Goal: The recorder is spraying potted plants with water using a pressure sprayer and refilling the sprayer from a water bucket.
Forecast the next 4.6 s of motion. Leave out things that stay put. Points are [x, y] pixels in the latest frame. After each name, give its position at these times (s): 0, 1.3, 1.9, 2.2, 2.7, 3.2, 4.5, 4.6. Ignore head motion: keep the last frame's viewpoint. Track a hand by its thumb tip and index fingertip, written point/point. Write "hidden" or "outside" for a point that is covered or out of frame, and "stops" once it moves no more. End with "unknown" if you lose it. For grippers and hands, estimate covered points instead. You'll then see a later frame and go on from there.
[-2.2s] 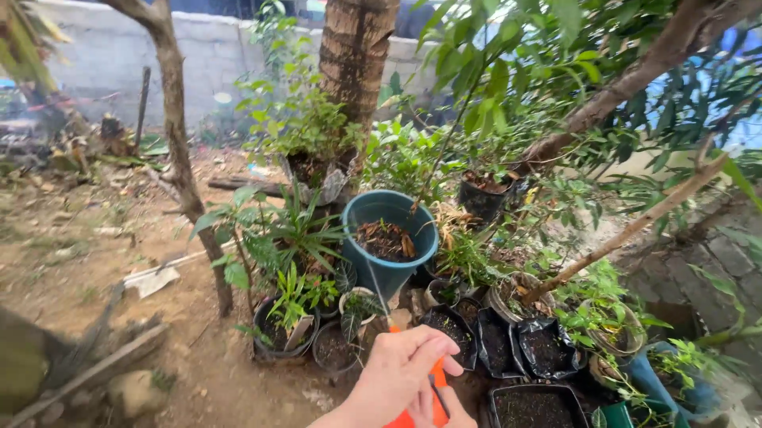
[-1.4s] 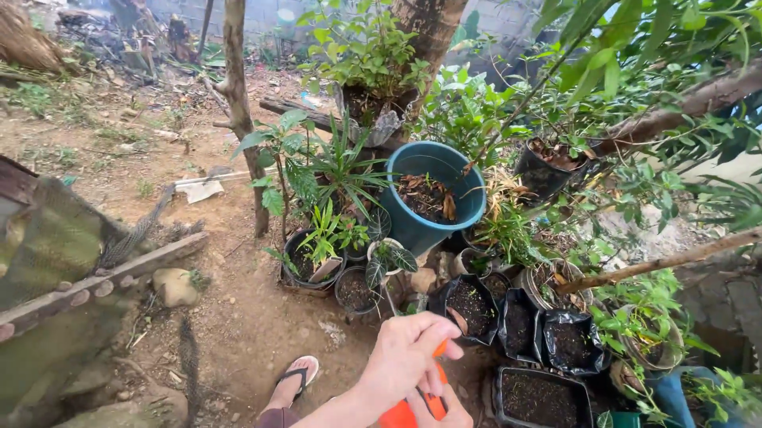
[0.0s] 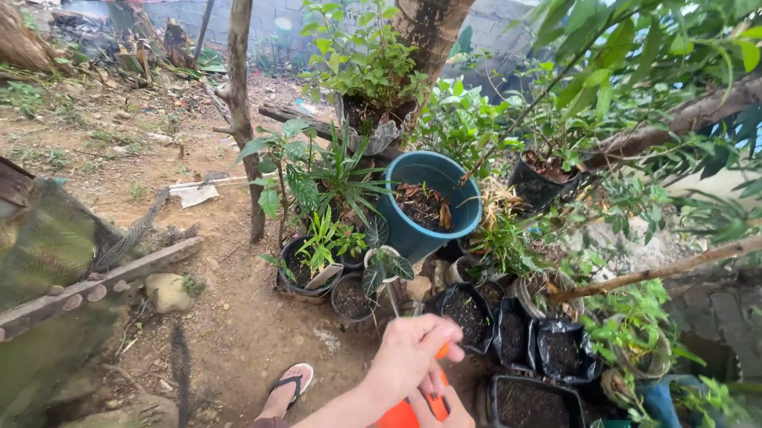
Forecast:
orange pressure sprayer: [411, 409] [396, 412] [394, 426] outside outside outside outside outside
left hand: [446, 328]/[454, 339] [397, 340]/[408, 349] [394, 354]/[406, 360] [369, 372]/[382, 378] [358, 382]/[372, 388] [334, 393]/[351, 394] [303, 355]/[319, 361] [307, 352]/[322, 358]
right hand: [412, 391]/[429, 372] [400, 399]/[408, 380] [399, 411]/[409, 393] outside/[389, 416] outside/[386, 420] outside [302, 412]/[323, 415] [304, 408]/[323, 409]

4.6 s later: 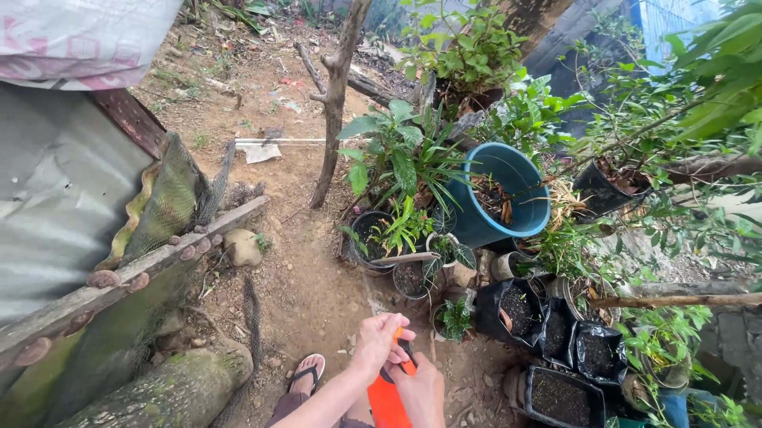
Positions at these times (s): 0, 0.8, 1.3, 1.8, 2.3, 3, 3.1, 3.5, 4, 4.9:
orange pressure sprayer: [389, 394] [314, 374] [360, 364] [347, 352] [347, 350] [334, 362] [336, 365] [322, 388] [311, 396] [310, 393]
left hand: [395, 315]/[405, 322] [368, 309]/[368, 311] [409, 280]/[413, 278] [405, 257]/[407, 259] [398, 253]/[401, 255] [398, 246]/[399, 249] [399, 245]/[402, 248] [397, 248]/[401, 251] [385, 248]/[389, 252] [385, 245]/[389, 252]
right hand: [389, 365]/[403, 369] [352, 344]/[350, 344] [343, 364]/[339, 368] [336, 344]/[333, 356] [337, 342]/[336, 354] [331, 335]/[331, 348] [331, 338]/[331, 348] [333, 343]/[333, 353] stops

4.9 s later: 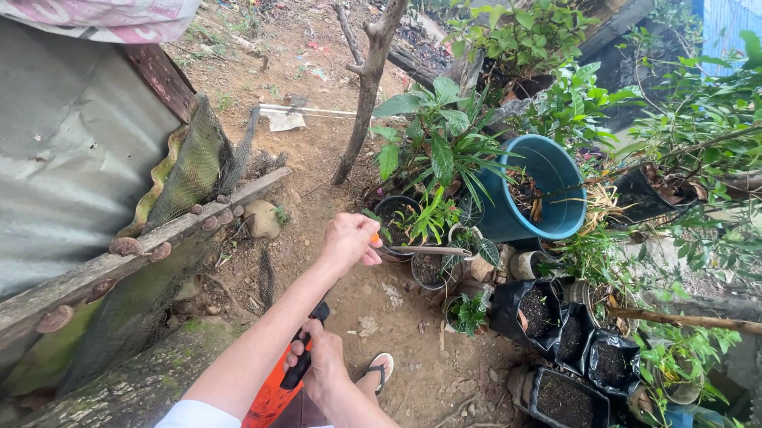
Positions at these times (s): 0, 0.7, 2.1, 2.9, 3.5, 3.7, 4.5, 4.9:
orange pressure sprayer: [279, 374] [287, 363] [290, 347] [302, 344] [297, 339] stops
left hand: [376, 222]/[379, 229] [381, 213]/[384, 217] [377, 211]/[380, 216] [397, 211]/[399, 216] stops
right hand: [304, 322]/[304, 334] [312, 307]/[314, 322] [309, 307]/[311, 321] [321, 298]/[322, 314] stops

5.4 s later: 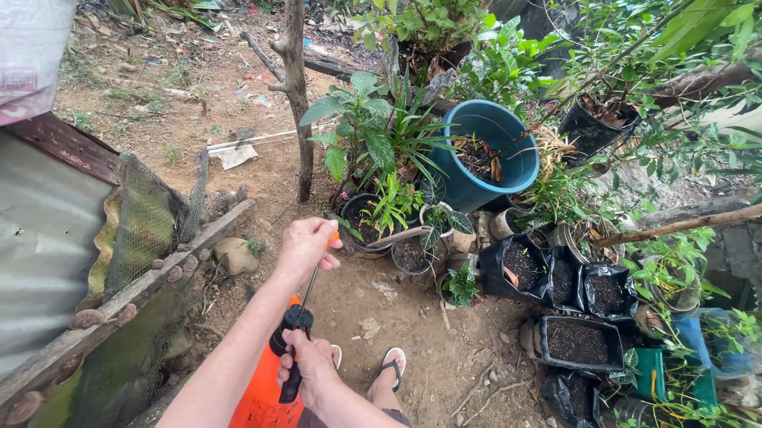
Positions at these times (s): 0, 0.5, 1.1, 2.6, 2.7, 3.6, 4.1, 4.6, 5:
orange pressure sprayer: [269, 383] [275, 364] [285, 355] [276, 355] [281, 354] [284, 352] [282, 358] [379, 355] outside
left hand: [334, 221]/[337, 230] [340, 210]/[338, 224] [345, 207]/[345, 223] [344, 216]/[342, 231] [345, 214]/[344, 229] [348, 214]/[348, 229] [349, 225]/[347, 240] [424, 263]/[427, 275] [455, 367]/[462, 372]
right hand: [286, 332]/[292, 345] [285, 318]/[290, 332] [293, 315]/[296, 328] [287, 320]/[291, 335] [290, 317]/[294, 332] [293, 317]/[296, 328] [292, 327]/[295, 341] [361, 351]/[360, 351] outside

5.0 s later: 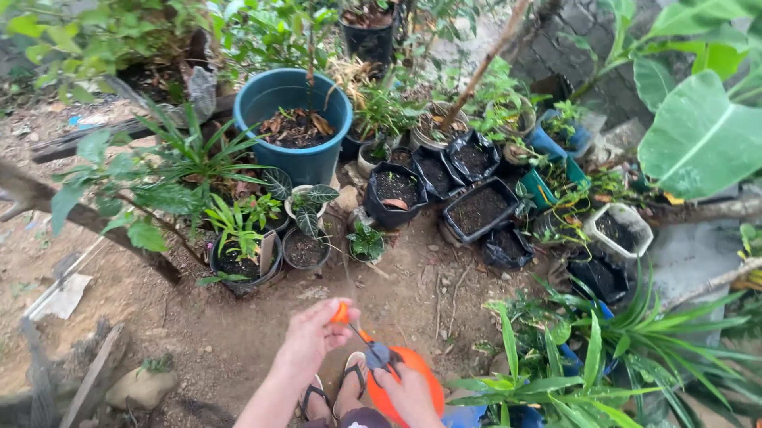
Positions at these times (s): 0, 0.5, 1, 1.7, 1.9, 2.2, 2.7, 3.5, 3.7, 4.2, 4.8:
orange pressure sprayer: [402, 380] [450, 402] [453, 393] [456, 386] [463, 399] [454, 397] [444, 383] [441, 330] [446, 320] [490, 329] [462, 312]
left hand: [332, 306]/[346, 304] [383, 323]/[391, 326] [400, 322]/[407, 326] [379, 313]/[388, 318] [387, 319]/[394, 325] [385, 314]/[391, 319] [399, 302]/[406, 310] [422, 253]/[433, 260] [438, 246]/[447, 255] [520, 255]/[524, 267] [477, 242]/[482, 253]
right hand: [378, 375]/[384, 365] [424, 395]/[428, 388] [429, 398]/[429, 393] [423, 382]/[430, 381] [428, 393]/[434, 391] [421, 391]/[429, 391] [418, 380]/[418, 368] [422, 328]/[423, 313] [427, 321]/[430, 309] [467, 329]/[473, 327] [440, 318]/[446, 309]

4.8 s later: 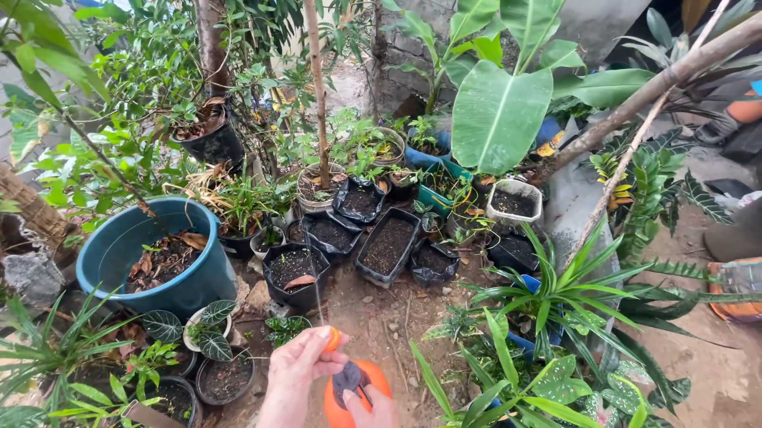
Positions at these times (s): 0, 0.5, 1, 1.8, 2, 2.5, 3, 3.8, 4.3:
orange pressure sprayer: [355, 391] [370, 390] [361, 392] [412, 341] [407, 340] [410, 335] [412, 331] [409, 334] [362, 344]
left hand: [323, 331]/[338, 335] [324, 332]/[340, 334] [321, 334]/[337, 326] [268, 349]/[279, 336] [261, 345]/[273, 334] [250, 355]/[262, 340] [244, 357]/[257, 344] [247, 358]/[261, 345] [235, 357]/[250, 344]
right hand: [349, 397]/[356, 380] [359, 396]/[364, 379] [363, 388]/[365, 373] [440, 310]/[440, 331] [439, 307]/[439, 329] [439, 303]/[439, 324] [436, 299]/[436, 319] [431, 301]/[431, 323] [378, 313]/[383, 332]

